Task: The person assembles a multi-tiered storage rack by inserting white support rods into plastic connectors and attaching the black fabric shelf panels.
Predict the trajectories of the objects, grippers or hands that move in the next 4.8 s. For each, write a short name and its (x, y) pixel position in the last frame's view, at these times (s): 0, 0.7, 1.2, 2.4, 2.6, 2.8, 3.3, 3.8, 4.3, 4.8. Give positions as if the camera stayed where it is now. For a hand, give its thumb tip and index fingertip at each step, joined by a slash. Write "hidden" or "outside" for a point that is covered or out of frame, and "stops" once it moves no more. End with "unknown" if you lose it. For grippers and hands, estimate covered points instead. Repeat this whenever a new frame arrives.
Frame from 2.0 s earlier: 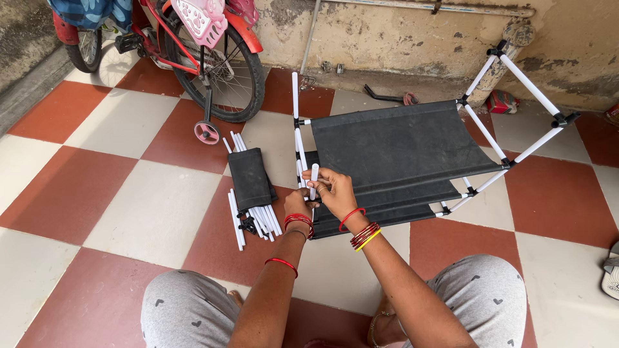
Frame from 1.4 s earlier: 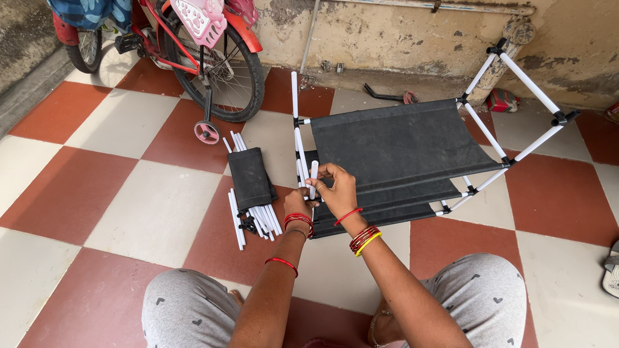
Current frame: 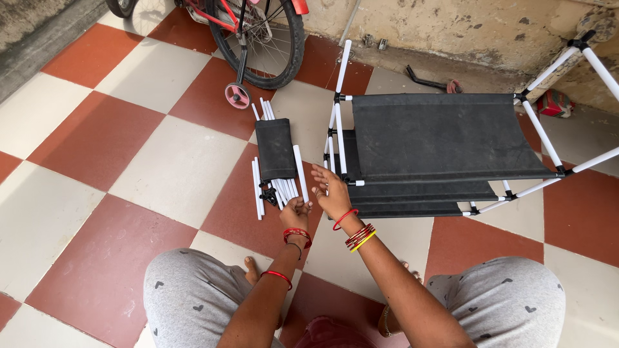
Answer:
short white rod: (301, 174) (285, 190) (281, 184) (283, 182) (283, 182) (283, 182) hidden hidden hidden hidden
left hand: (307, 204)/(304, 200) (297, 215)/(295, 216) (292, 207)/(289, 213) (286, 206)/(286, 204) (289, 201)/(291, 201) (289, 194)/(297, 200) (308, 181)/(313, 180) (351, 153)/(342, 148) (353, 154)/(334, 139) (357, 172)/(332, 139)
right hand: (315, 190)/(314, 165) (309, 220)/(306, 212) (307, 225)/(303, 219) (304, 213)/(300, 209) (304, 205)/(301, 201) (307, 202)/(304, 198) (321, 195)/(317, 189) (366, 177)/(357, 176) (373, 150)/(365, 150) (346, 101)/(357, 93)

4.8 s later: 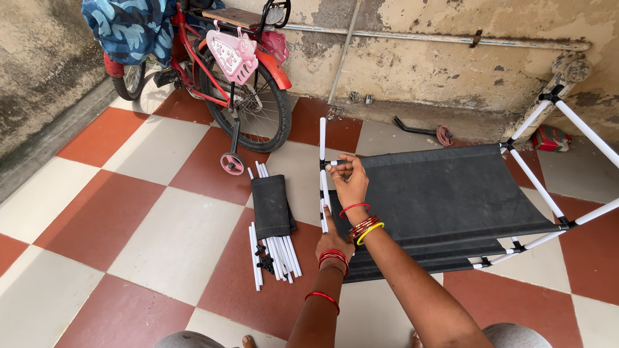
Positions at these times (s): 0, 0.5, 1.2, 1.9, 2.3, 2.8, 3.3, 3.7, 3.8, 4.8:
short white rod: (322, 138) (320, 138) (321, 138) (321, 139) (319, 137) (320, 143) (332, 182) (312, 233) (305, 245) (279, 268)
left hand: (352, 238)/(320, 205) (349, 234)/(319, 205) (345, 230)/(322, 209) (344, 230)/(321, 207) (345, 231)/(321, 206) (345, 230)/(321, 205) (316, 227)/(308, 218) (311, 261)/(294, 244) (309, 268)/(298, 252) (289, 291)/(289, 289)
right hand: (329, 167)/(339, 158) (314, 140)/(327, 130) (321, 132)/(317, 124) (315, 130)/(324, 127) (319, 128)/(314, 117) (320, 137)/(316, 126) (335, 173)/(329, 156) (312, 223)/(303, 207) (306, 234)/(296, 219) (320, 295)/(308, 276)

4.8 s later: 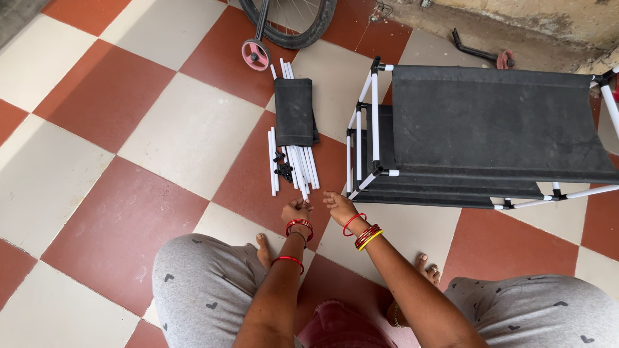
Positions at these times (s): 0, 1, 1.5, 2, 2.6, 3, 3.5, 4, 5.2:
black fabric shelf rack with white frame: (486, 131) (486, 131) (486, 131) (486, 131) (481, 129) (463, 131) (441, 133) (422, 125) (400, 118)
short white rod: (300, 179) (305, 164) (305, 164) (305, 164) hidden hidden hidden hidden hidden
left hand: (306, 202)/(306, 201) (290, 173)/(290, 177) (293, 175)/(287, 170) (309, 171)/(311, 164) (389, 162)/(369, 149) (377, 164)/(367, 156) (336, 147)/(325, 124) (395, 186)/(385, 152) (413, 168)/(396, 135)
right hand: (335, 210)/(325, 192) (324, 210)/(320, 201) (318, 210)/(314, 198) (328, 194)/(328, 175) (378, 196)/(377, 182) (431, 196)/(457, 171) (432, 207)/(448, 167) (443, 195)/(469, 159) (459, 186)/(499, 158)

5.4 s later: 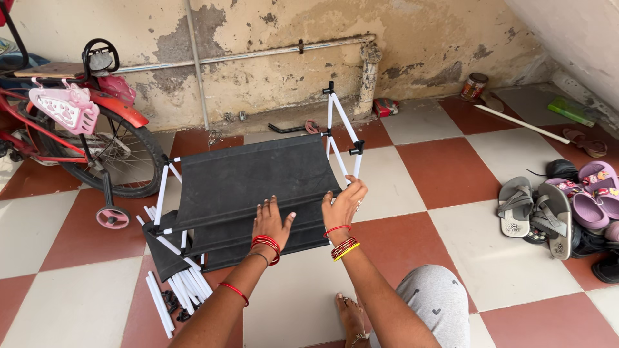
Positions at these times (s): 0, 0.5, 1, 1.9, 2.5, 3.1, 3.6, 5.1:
black fabric shelf rack with white frame: (253, 193) (252, 194) (248, 200) (246, 207) stops
long white rod: (344, 118) (344, 118) (344, 118) (344, 118) (344, 118) (350, 134) stops
left hand: (293, 214)/(271, 196) (338, 202)/(318, 188) (337, 188)/(326, 186) (324, 171)/(336, 180) (348, 157)/(348, 165) (351, 155)/(352, 165) stops
right hand: (330, 193)/(350, 176) (341, 193)/(364, 160) (339, 185)/(356, 161) (343, 151)/(350, 161) (344, 167)/(351, 167) (351, 166)/(357, 169) stops

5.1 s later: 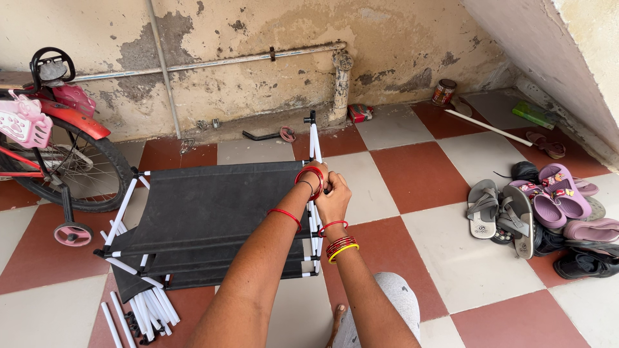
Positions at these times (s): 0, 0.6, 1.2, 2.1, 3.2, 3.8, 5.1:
long white rod: (316, 150) (318, 158) (317, 156) (300, 164) stops
left hand: (327, 162)/(325, 177) (323, 161)/(326, 175) (324, 155)/(326, 171) (291, 173)/(283, 185) (291, 190)/(288, 203) (290, 189)/(282, 204) (283, 186)/(292, 203)
right hand: (319, 182)/(328, 188) (317, 195)/(329, 195) (318, 197)/(329, 199) (310, 159)/(321, 167) (310, 176)/(323, 178) stops

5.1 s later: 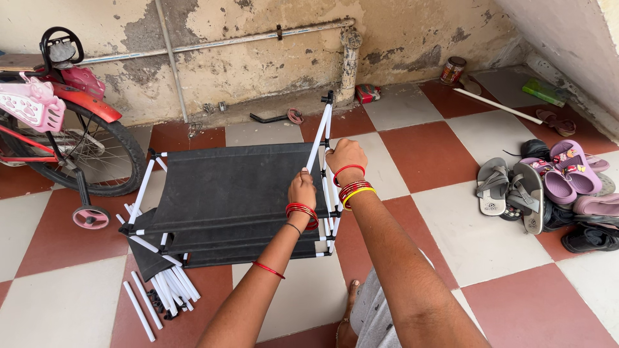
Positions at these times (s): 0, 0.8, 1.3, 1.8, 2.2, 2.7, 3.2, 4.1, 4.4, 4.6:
black fabric shelf rack with white frame: (237, 197) (244, 200) (255, 195) (259, 193) (256, 184) stops
long white rod: (318, 139) (273, 145) (181, 188) (126, 235) (126, 256) (143, 276) stops
left hand: (303, 165)/(313, 182) (267, 192)/(281, 203) (196, 234)/(211, 236) (155, 273)/(171, 271) (150, 287)/(165, 287) (157, 301)/(172, 301) (174, 302)/(175, 308) (175, 306)/(174, 306) (176, 290)/(178, 287) (183, 274)/(188, 270)
right hand: (328, 150)/(340, 152) (293, 161)/(303, 161) (206, 228)/(203, 227) (182, 274)/(168, 264) (195, 297)/(186, 285) (206, 307)/(201, 296) (211, 310)/(207, 304) (212, 310)/(209, 304) (206, 287)/(202, 284) (209, 267)/(205, 267)

